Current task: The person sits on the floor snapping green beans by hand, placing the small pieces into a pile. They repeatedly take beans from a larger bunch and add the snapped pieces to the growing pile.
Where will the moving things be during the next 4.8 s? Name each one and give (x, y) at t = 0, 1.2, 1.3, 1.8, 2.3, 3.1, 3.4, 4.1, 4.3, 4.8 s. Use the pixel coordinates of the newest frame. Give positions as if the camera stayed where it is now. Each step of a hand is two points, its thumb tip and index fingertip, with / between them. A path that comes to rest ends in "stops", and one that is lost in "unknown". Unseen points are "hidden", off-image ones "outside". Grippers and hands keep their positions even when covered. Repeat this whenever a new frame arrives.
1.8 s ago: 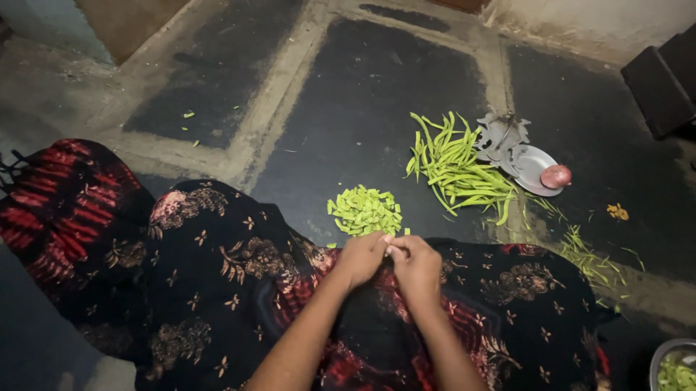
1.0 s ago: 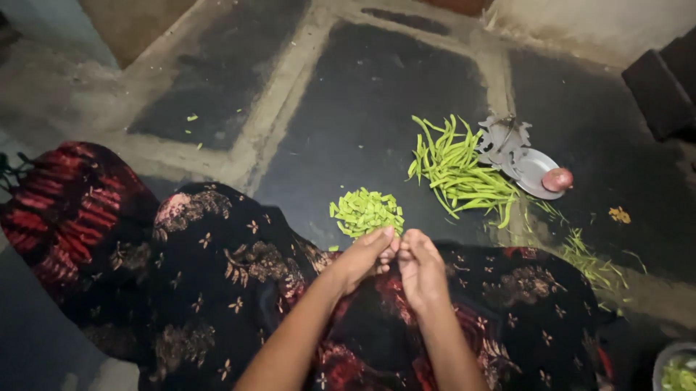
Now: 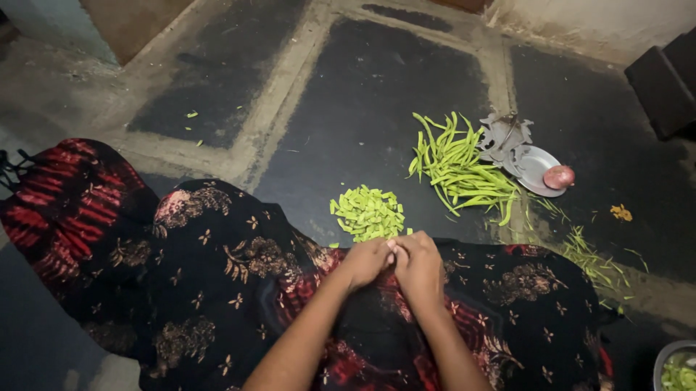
long straight green bean: (447, 202) (447, 202) (448, 202) (450, 204) (401, 244) (365, 257) (368, 258) (388, 237) (387, 229) (378, 252)
left hand: (391, 242)/(390, 255) (382, 209)/(381, 203) (382, 210)/(378, 205) (380, 212)/(378, 212) (375, 206)/(376, 217) (390, 238)/(391, 252) (395, 240)/(391, 254) (402, 241)/(400, 236) (405, 231)/(406, 229) (390, 224)/(397, 228)
right hand: (396, 245)/(394, 240) (427, 196)/(425, 189) (441, 191)/(442, 185) (459, 217)/(465, 218) (392, 237)/(398, 236) (399, 240)/(395, 240) (406, 242)/(400, 245) (414, 240)/(402, 242) (416, 237)/(409, 236) (403, 242)/(395, 237)

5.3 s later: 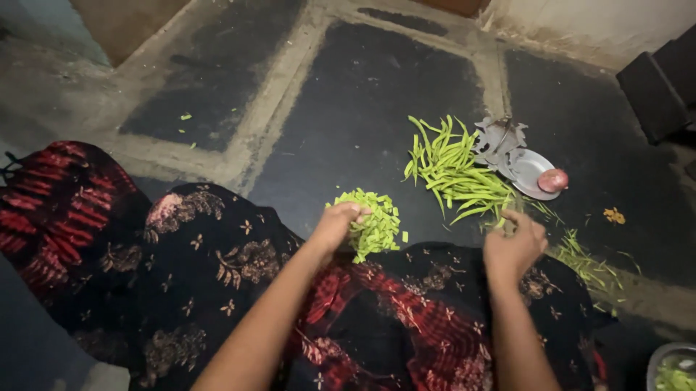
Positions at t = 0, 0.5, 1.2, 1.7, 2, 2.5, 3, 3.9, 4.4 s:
long straight green bean: (355, 226) (376, 244) (388, 241) (388, 244) (382, 250) (382, 246) (393, 246) (385, 255) (391, 239)
left hand: (355, 212)/(363, 217) (380, 247)/(378, 239) (387, 240)/(385, 254) (384, 241)/(388, 254) (380, 250)/(388, 261) (384, 242)/(381, 258) (392, 242)/(391, 256) (384, 252)/(379, 265) (388, 238)/(389, 250)
right hand: (497, 229)/(502, 214) (389, 250)/(388, 246) (394, 246)/(394, 243) (401, 239)/(401, 227) (389, 255)/(383, 240) (389, 249)/(390, 244) (419, 234)/(416, 228) (392, 255)/(390, 251) (401, 242)/(400, 239)

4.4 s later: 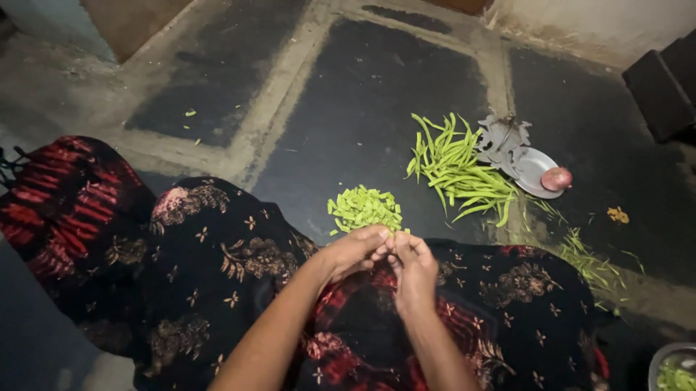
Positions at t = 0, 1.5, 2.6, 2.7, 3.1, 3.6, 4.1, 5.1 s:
right hand: (401, 239)/(399, 236) (392, 235)/(390, 231) (389, 238)/(386, 237) (392, 239)/(387, 237) (417, 229)/(414, 221) (388, 239)/(389, 230) (384, 239)/(386, 242) (389, 253)/(390, 237)

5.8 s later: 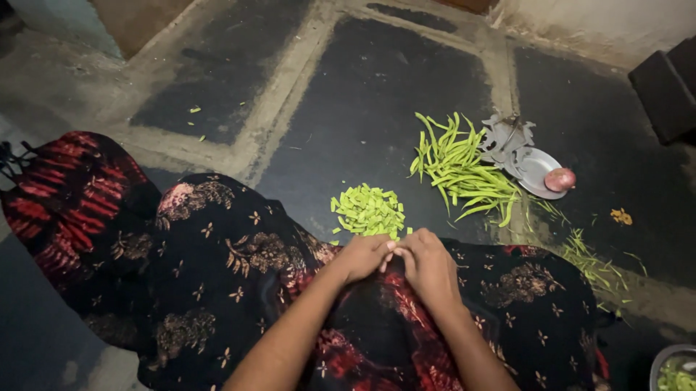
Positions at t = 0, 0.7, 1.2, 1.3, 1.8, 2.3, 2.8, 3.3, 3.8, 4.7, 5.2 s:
long straight green bean: (391, 247) (405, 206) hidden hidden hidden hidden hidden hidden hidden hidden hidden
curved green bean: (509, 212) (509, 212) (509, 212) (509, 212) (509, 212) (509, 212) (509, 212) (513, 207) (528, 194) (371, 254) (370, 252)
left hand: (391, 243)/(388, 258) (401, 208)/(404, 222) (383, 202)/(389, 219) (385, 202)/(391, 219) (390, 203)/(398, 218) (380, 202)/(386, 216) (378, 205)/(377, 199) (378, 200)/(379, 198) (383, 195)/(382, 197) (388, 231)/(393, 240) (392, 240)/(393, 247)
right hand: (402, 248)/(402, 244) (416, 212)/(411, 210) (407, 209)/(406, 201) (405, 208)/(406, 197) (405, 204)/(410, 205) (398, 209)/(395, 207) (520, 218)/(530, 219) (506, 217)/(523, 219) (522, 200)/(525, 204) (402, 235)/(394, 231) (403, 238)/(395, 237)

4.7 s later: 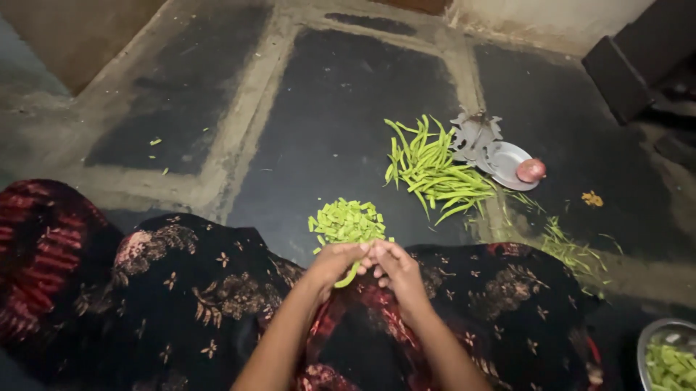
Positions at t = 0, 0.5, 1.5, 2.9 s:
curved green bean: (351, 273) (350, 272) (353, 266) (365, 268)
left hand: (366, 248)/(371, 257) (370, 258)/(372, 264) (366, 256)/(364, 262) (376, 259)/(371, 269)

